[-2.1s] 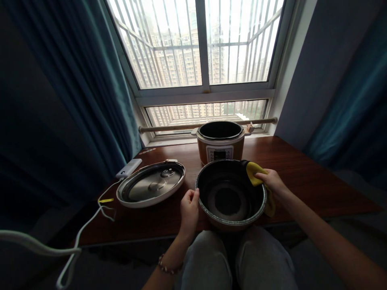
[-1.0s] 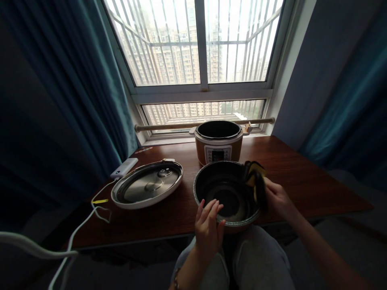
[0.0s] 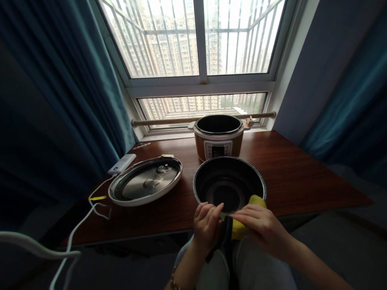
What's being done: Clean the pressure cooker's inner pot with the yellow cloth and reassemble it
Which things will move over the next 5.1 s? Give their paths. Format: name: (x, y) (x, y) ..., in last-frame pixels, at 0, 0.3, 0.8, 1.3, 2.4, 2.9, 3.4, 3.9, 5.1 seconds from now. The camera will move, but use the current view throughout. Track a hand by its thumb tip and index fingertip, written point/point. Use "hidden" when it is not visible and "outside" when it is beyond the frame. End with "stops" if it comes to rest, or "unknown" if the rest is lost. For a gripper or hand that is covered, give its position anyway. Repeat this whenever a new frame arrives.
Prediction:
yellow cloth with black trim: (247, 217) (252, 213) (247, 169) (221, 165) (245, 200) (226, 154) (251, 187) (218, 207) (206, 189)
left hand: (220, 220)/(224, 206) (221, 221)/(226, 219) (228, 227)/(226, 221) (225, 224)/(226, 221) (225, 223)/(225, 219) (225, 223)/(225, 224) (225, 223)/(225, 221) (213, 225)/(206, 199) (204, 186)/(202, 196)
right hand: (242, 228)/(230, 218) (253, 221)/(249, 221) (250, 175)/(248, 176) (224, 166)/(226, 167) (245, 214)/(247, 215) (227, 170)/(228, 173) (245, 198)/(248, 197) (218, 206)/(220, 213) (260, 197)/(264, 182)

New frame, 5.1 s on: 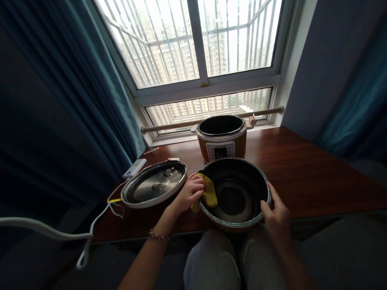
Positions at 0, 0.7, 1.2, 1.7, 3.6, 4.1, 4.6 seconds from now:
yellow cloth with black trim: (207, 192) (224, 170) (212, 176) (198, 184) hidden (222, 209) (225, 209)
left hand: (204, 189)/(203, 198) (221, 171)/(225, 174) unknown
right hand: (263, 200)/(268, 183) (263, 200)/(268, 182) (263, 199)/(268, 182) (263, 199)/(267, 182) (263, 199)/(267, 182) (260, 197)/(265, 181) (231, 181)/(228, 181)

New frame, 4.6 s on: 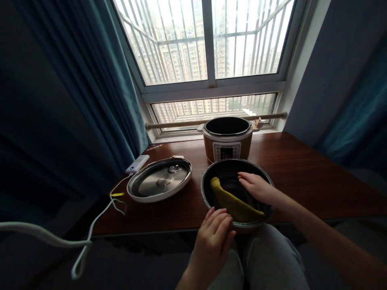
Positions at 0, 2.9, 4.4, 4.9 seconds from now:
yellow cloth with black trim: (234, 205) (240, 188) hidden hidden
left hand: (231, 233)/(235, 220) (224, 226)/(233, 219) unknown
right hand: (240, 179)/(236, 179) (228, 183)/(228, 180) (262, 210)/(256, 211) (262, 211)/(256, 212)

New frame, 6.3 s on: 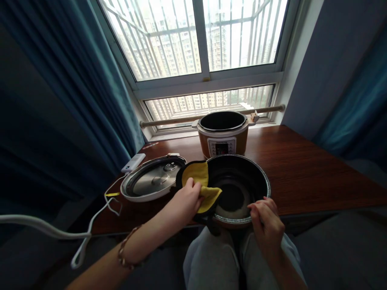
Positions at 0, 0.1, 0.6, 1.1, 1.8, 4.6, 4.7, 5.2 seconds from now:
gold inner pot with black interior: (234, 191) (234, 191) (229, 191) (231, 191) (230, 191) (221, 199) (233, 192) (246, 191)
yellow cloth with black trim: (200, 188) (204, 198) (219, 208) (239, 214) (257, 195) hidden (277, 197) (288, 190)
left hand: (200, 197)/(201, 195) (203, 205)/(207, 203) (227, 232)/(234, 211) (199, 193)/(190, 178) (200, 193)/(196, 181) (249, 245)/(247, 239) (254, 255)/(247, 237) (244, 224)/(237, 234)
right hand: (254, 209)/(249, 211) (253, 210)/(248, 211) (234, 223)/(225, 204) (214, 222)/(207, 207) (259, 191)/(261, 194) unknown

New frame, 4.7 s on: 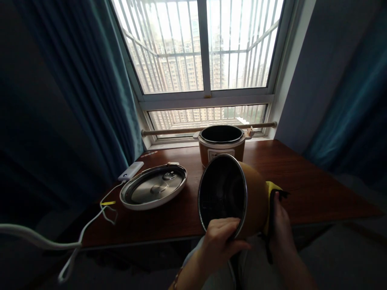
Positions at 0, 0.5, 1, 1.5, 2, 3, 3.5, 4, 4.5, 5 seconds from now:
gold inner pot with black interior: (233, 197) (245, 197) (241, 195) (240, 194) (240, 195) (241, 196) (242, 199) (247, 201) (243, 199) (244, 202)
yellow cloth with black trim: (272, 205) (281, 198) (277, 194) (273, 193) (272, 193) (245, 188) (272, 197) (260, 196) (256, 188) (272, 198)
left hand: (253, 255)/(246, 240) (243, 227)/(237, 238) (238, 225)/(235, 236) (236, 225)/(237, 233) (236, 225)/(235, 233) (231, 228)/(235, 232) (232, 243)/(237, 234) (232, 230)/(239, 234) (231, 236)/(239, 231) (232, 247)/(232, 226)
right hand: (275, 195)/(263, 194) (282, 191)/(273, 191) (275, 189)/(269, 191) (272, 188)/(266, 189) (271, 188)/(264, 190) (236, 207)/(233, 206) (262, 214)/(257, 213) (250, 218)/(247, 217) (250, 206)/(247, 206) (264, 218)/(258, 218)

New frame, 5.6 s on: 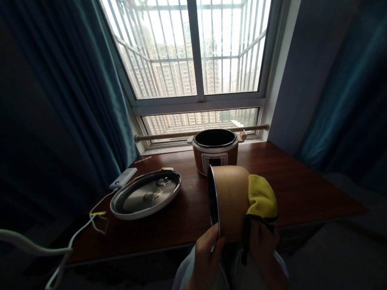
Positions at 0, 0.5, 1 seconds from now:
yellow cloth with black trim: (261, 201) (235, 194) (260, 191)
left hand: (223, 240)/(226, 226) (224, 241)/(230, 228) (220, 250)/(224, 236)
right hand: (251, 222)/(249, 223) (228, 212)/(225, 212) (254, 204)/(250, 208)

